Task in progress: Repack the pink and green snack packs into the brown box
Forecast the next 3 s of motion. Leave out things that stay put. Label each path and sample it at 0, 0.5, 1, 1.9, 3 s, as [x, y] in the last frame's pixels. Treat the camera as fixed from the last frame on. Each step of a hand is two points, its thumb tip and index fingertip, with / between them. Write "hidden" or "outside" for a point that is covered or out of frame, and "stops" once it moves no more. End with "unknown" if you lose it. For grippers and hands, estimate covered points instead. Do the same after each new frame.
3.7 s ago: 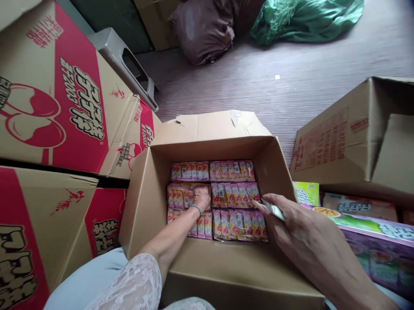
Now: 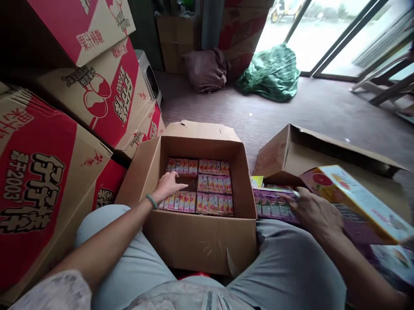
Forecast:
pink and yellow snack pack: [353, 203] [342, 195] stops
pink and yellow snack pack: [179, 202] hidden hidden [195, 252] [167, 265]
small pale utility knife: [288, 193] [246, 170] [241, 170] [231, 205] [237, 213]
right hand: [285, 194]/[292, 196] [238, 169]/[241, 171] [235, 169]/[238, 169] [229, 209]/[231, 208] [243, 220]/[236, 220]

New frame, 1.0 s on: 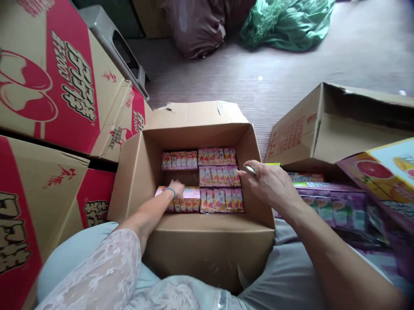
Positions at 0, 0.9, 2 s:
small pale utility knife: [250, 170] [235, 239] [245, 256]
right hand: [241, 170]/[244, 168] [233, 248]/[236, 240] [255, 273]/[244, 261]

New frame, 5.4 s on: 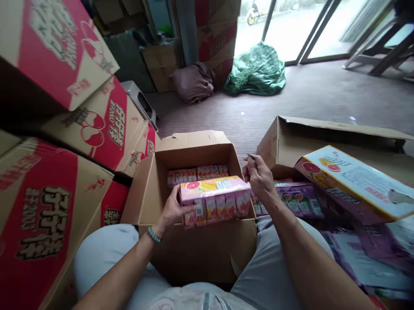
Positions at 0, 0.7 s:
pink and yellow snack pack: [215, 200] [202, 233]
left hand: [198, 207]/[188, 188] [191, 247]/[179, 220]
right hand: [248, 162]/[243, 165] [182, 238]/[184, 236]

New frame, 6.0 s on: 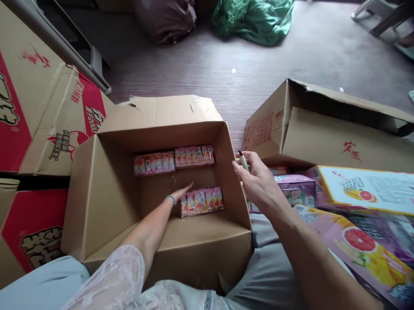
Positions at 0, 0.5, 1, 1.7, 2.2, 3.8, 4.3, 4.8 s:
pink and yellow snack pack: [202, 201] [199, 203] [185, 284] outside outside outside outside outside
small pale utility knife: [243, 161] [256, 152] [289, 223] [256, 237] [240, 243] hidden hidden hidden
left hand: [193, 184]/[191, 188] [193, 202]/[185, 191] outside/[135, 271] outside/[128, 297] [152, 309]/[132, 291] unknown
right hand: [233, 162]/[233, 159] [250, 152]/[248, 143] [283, 237]/[262, 221] outside [248, 266]/[238, 250] outside outside outside

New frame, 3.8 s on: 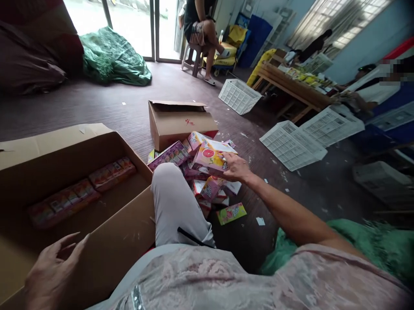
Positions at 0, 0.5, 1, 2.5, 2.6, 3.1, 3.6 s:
pink and yellow snack pack: [212, 157] [236, 209] [233, 212] hidden hidden hidden hidden
pink and yellow snack pack: [63, 204] [63, 204] [63, 204] [82, 212] [84, 205] [92, 209] [90, 218]
small pale utility knife: hidden hidden hidden [109, 161] [106, 154] [90, 160] hidden
right hand: [224, 171]/[222, 155] [244, 201]/[234, 199] [217, 168]/[215, 168] [105, 161]/[106, 159] [104, 154]/[104, 152] [91, 165]/[100, 171] [47, 268]/[58, 264]

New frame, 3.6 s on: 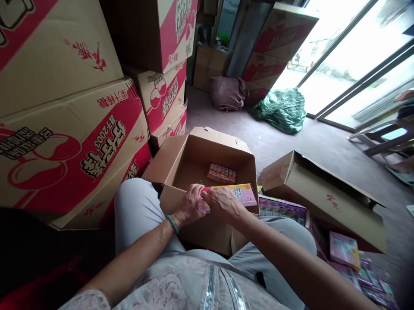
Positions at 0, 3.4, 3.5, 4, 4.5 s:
pink and yellow snack pack: [222, 173] [229, 172] [231, 171] [230, 198] [232, 203]
left hand: [208, 206]/[205, 188] [229, 165]/[224, 167] [231, 164]/[223, 162] [215, 208]/[207, 184] [214, 212]/[206, 189]
right hand: [211, 199]/[209, 201] [260, 181]/[257, 179] [263, 175]/[259, 176] [265, 184]/[259, 186] [215, 203]/[214, 203]

